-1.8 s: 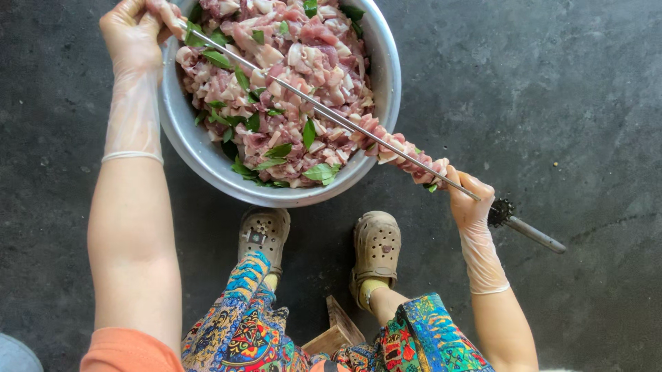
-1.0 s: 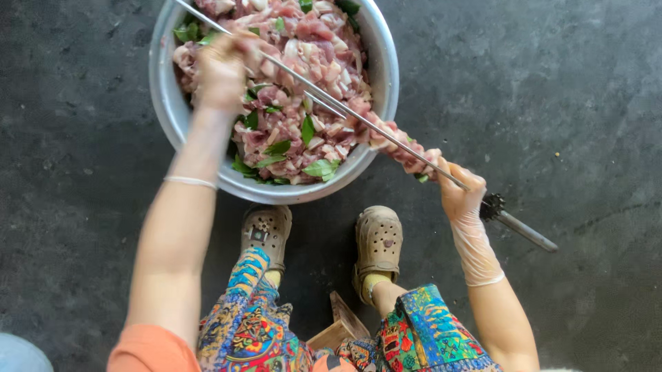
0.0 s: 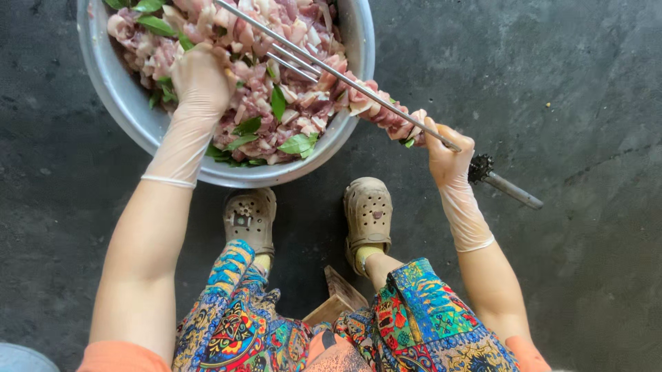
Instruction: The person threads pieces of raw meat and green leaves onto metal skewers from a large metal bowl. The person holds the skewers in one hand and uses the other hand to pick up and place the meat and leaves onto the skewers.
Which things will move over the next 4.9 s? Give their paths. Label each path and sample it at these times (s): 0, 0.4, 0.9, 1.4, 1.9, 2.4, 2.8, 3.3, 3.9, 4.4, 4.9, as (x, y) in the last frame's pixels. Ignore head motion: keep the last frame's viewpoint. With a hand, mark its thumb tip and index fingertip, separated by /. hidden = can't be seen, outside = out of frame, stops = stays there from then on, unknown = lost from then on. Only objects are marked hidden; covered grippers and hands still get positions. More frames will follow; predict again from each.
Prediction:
left hand: (223, 67)/(221, 70) (213, 69)/(219, 65) (175, 66)/(192, 56) (164, 49)/(174, 43) (205, 83)/(195, 68) (188, 65)/(182, 65) (176, 53)/(181, 59) (183, 54)/(188, 54) (130, 12)/outside outside outside
right hand: (428, 122)/(426, 125) (423, 122)/(423, 124) (430, 122)/(429, 125) (429, 121)/(428, 125) (432, 120)/(430, 123) (434, 119)/(431, 124) (433, 120)/(430, 124) (434, 120)/(431, 123) (434, 122)/(432, 126) (437, 121)/(438, 120) (443, 128)/(438, 130)

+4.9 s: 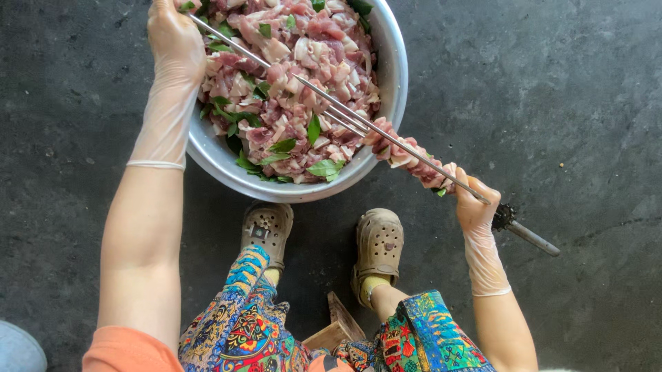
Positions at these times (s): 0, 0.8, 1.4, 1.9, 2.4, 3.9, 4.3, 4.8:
metal multi-prong skewer with meat: (374, 132) (382, 120) (383, 116) (377, 120) (359, 129) (363, 129) (362, 131) (368, 130)
dark red piece of raw meat: hidden (244, 76) (237, 73) (187, 28) hidden (178, 24) (187, 33) (205, 28)
left hand: (176, 8)/outside (234, 95)/(234, 72) (233, 78)/(232, 72) (179, 18)/(188, 8) unknown
right hand: (458, 173)/(454, 175) (454, 167)/(448, 169) (455, 166)/(450, 168) (455, 168)/(450, 171) (444, 168)/(441, 168) (449, 168)/(449, 167) stops

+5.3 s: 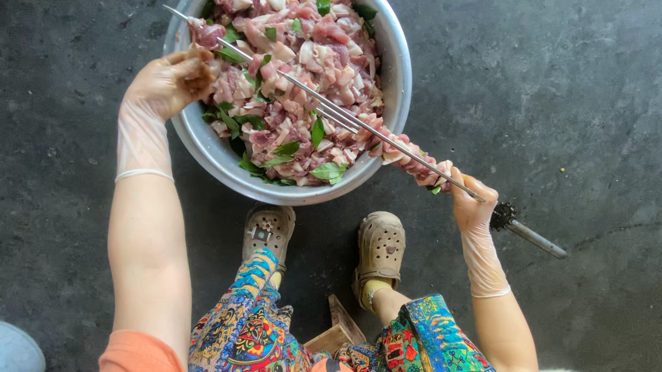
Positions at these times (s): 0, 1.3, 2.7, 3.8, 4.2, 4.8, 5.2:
pink fatty strip of raw meat: hidden hidden hidden (195, 36) (202, 44) (164, 18) (158, 9)
left hand: (195, 54)/(203, 50) outside (258, 142)/(251, 132) (174, 24)/(182, 11) (194, 36)/(197, 26) (160, 15)/(169, 7) (160, 2)/(162, 0)

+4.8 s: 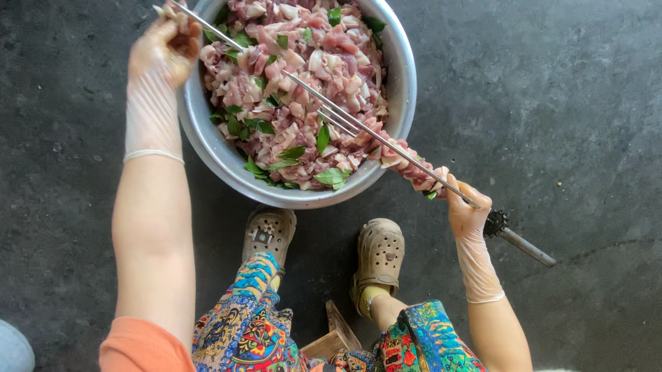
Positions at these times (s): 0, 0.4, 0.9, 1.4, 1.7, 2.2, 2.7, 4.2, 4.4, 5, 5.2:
metal multi-prong skewer with meat: (372, 136) (372, 139) (371, 144) (373, 136) (362, 138) (362, 125) (378, 122) (369, 130) stops
pink fatty strip of raw meat: (176, 21) (170, 12) (175, 12) (249, 33) hidden hidden hidden hidden hidden hidden hidden
left hand: (172, 18)/(181, 11) (173, 5)/(175, 4) (167, 4)/(179, 9) (234, 35)/(239, 22) (233, 17)/(240, 35) (281, 56)/(293, 56) (325, 70)/(326, 73) unknown
right hand: (449, 179)/(449, 179) (448, 179)/(450, 178) (444, 179)/(444, 179) (440, 179)/(440, 179) (435, 182)/(433, 182) (425, 171)/(418, 172) (443, 169)/(438, 168) (448, 182)/(444, 183) stops

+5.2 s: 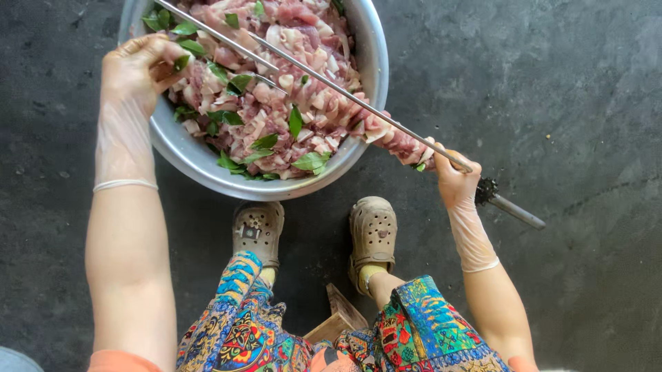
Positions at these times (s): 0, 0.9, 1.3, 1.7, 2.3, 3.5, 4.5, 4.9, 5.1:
metal multi-prong skewer with meat: (350, 105) (345, 108) (348, 116) (343, 112) (323, 121) (353, 112) (354, 109) (347, 109) (332, 107)
pale pink piece of raw meat: (174, 52) (111, 13) outside outside (117, 21) hidden hidden hidden hidden
small green leaf: (182, 63) (133, 5) (129, 23) (125, 7) (108, 7) hidden hidden hidden hidden
small fatty piece of raw meat: hidden hidden hidden hidden hidden hidden (210, 65) (224, 72) (200, 61)
left hand: (168, 41)/(168, 40) (116, 6)/(111, 0) outside outside (111, 0)/(123, 4) (210, 120)/(206, 119) (216, 57)/(210, 46) (226, 67)/(224, 65) (194, 52)/(194, 51)
right hand: (437, 148)/(434, 153) (440, 148)/(438, 150) (440, 149)/(439, 149) (434, 150)/(432, 150) (422, 155)/(419, 160) (438, 150)/(435, 153) (437, 150)/(434, 153) (432, 148)/(428, 152) (426, 150)/(422, 153)

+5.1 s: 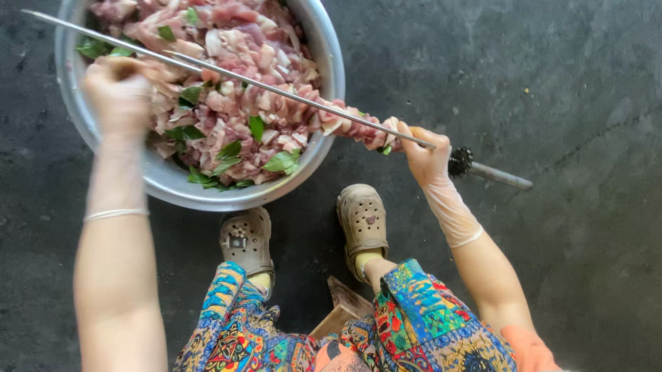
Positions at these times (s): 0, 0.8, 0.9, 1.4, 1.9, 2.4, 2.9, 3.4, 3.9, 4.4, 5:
metal multi-prong skewer with meat: (300, 101) (324, 102) (323, 101) (324, 102) (325, 103) (323, 109) (309, 94) (309, 97) (322, 97) stops
small fatty piece of raw meat: (157, 79) (58, 37) (47, 44) (57, 32) (55, 30) (65, 34) (179, 72) hidden hidden hidden hidden
left hand: (149, 71)/(149, 70) (29, 18)/(31, 16) (26, 29)/(27, 25) (57, 31)/(59, 29) (49, 22)/(49, 13) (71, 33)/(80, 27) (173, 75)/(178, 68) (158, 80)/(148, 75) (181, 85)/(173, 82) (66, 30)/(63, 25) (89, 14)/(81, 14)
right hand: (402, 127)/(400, 131) (415, 123)/(415, 126) (415, 123)/(414, 126) (415, 123)/(414, 125) (414, 125)/(413, 126) (411, 126)/(412, 126) (406, 122)/(406, 123) (407, 126)/(406, 129) (414, 121)/(414, 123) stops

